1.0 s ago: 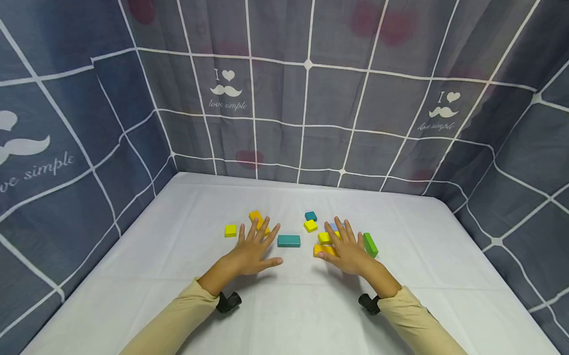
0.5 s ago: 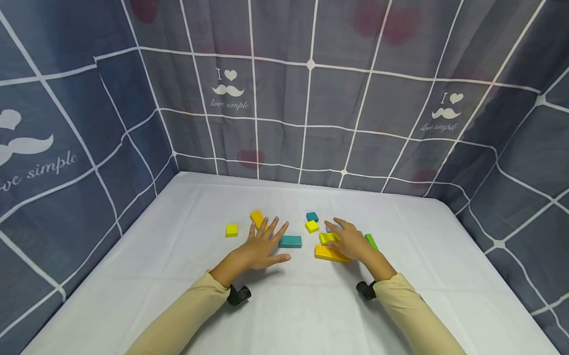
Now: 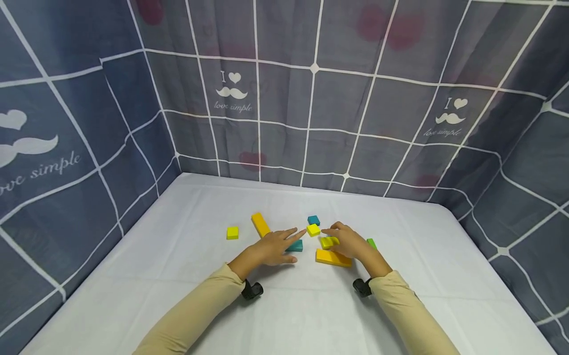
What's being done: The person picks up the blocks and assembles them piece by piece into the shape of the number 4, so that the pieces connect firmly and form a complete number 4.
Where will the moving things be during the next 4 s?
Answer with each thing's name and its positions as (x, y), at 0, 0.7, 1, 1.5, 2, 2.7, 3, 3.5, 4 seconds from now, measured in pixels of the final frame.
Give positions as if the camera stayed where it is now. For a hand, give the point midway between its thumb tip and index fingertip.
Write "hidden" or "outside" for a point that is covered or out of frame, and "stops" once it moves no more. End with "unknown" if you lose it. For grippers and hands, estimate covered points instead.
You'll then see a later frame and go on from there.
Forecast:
teal rectangular block: (294, 246) (294, 256) (291, 266) (291, 281) (293, 290) (296, 290) (297, 292) (298, 295) (299, 300)
yellow rectangular block: (329, 242) (324, 244) (313, 249) (305, 259) (307, 254) (301, 263) (299, 266) (297, 267) (298, 271)
left hand: (299, 248) (293, 263) (292, 276) (290, 290) (292, 297) (295, 298) (295, 299) stops
right hand: (324, 243) (320, 248) (311, 251) (301, 264) (307, 255) (302, 268) (300, 271) stops

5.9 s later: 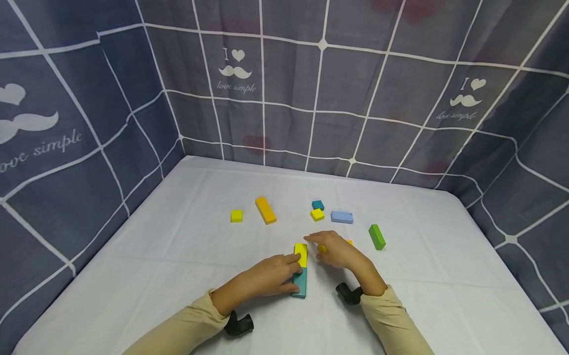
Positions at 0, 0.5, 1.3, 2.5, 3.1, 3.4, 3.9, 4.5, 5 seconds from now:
small yellow square block: (317, 214) (317, 214) (317, 214) (312, 219) (302, 236) stops
left hand: (297, 286) (298, 286) (298, 286) (299, 286) (298, 286) (298, 285) (297, 281) (299, 271) (299, 271)
right hand: (310, 249) (323, 245) (321, 240) (310, 223) (301, 237) (299, 239) (299, 239) (303, 235) (303, 236)

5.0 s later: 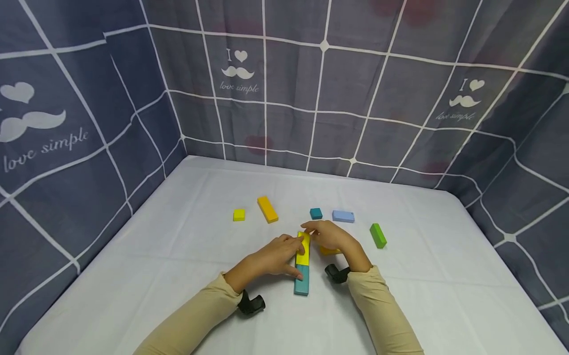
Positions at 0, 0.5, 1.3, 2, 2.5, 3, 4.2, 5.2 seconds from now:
long orange block: (333, 249) (331, 233) (330, 215) stops
green rectangular block: (378, 235) (378, 235) (377, 236) (364, 235) (363, 236) (348, 237) (318, 239) (318, 239)

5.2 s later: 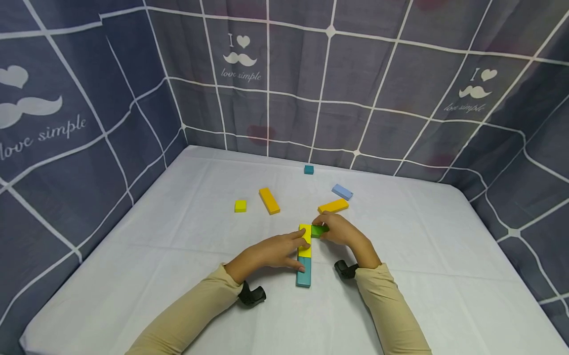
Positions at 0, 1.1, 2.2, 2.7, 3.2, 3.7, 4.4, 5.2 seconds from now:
long orange block: (333, 207) (333, 207) (333, 207) (325, 206) (304, 211) stops
right hand: (316, 235) (317, 243) (325, 217) (324, 204) (302, 211) (300, 215) (301, 214) (319, 235)

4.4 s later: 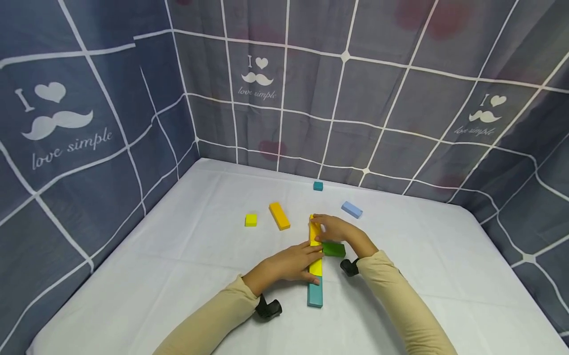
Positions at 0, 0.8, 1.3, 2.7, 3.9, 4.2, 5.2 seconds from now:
light blue rectangular block: (352, 209) (352, 209) (349, 208) (298, 225) stops
small teal square block: (318, 185) (318, 185) (318, 185) (318, 185) (293, 214) stops
right hand: (311, 231) (329, 253) (344, 212) (309, 207) (299, 217) (322, 235) (318, 254)

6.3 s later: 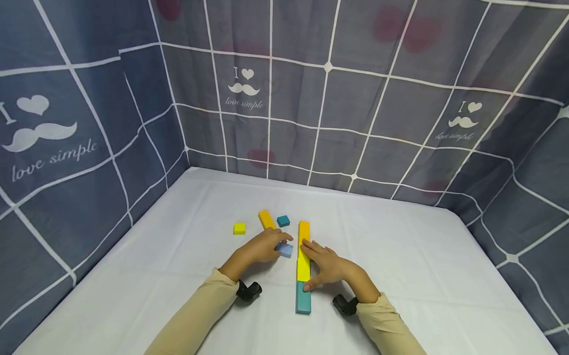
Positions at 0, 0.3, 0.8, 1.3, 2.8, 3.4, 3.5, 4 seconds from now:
small yellow square block: (239, 228) (239, 228) (239, 228) (239, 228) hidden (245, 228) (245, 229) (248, 236)
left hand: (283, 250) (288, 254) (290, 253) (292, 250) (265, 230) (248, 227) (249, 228) (249, 236)

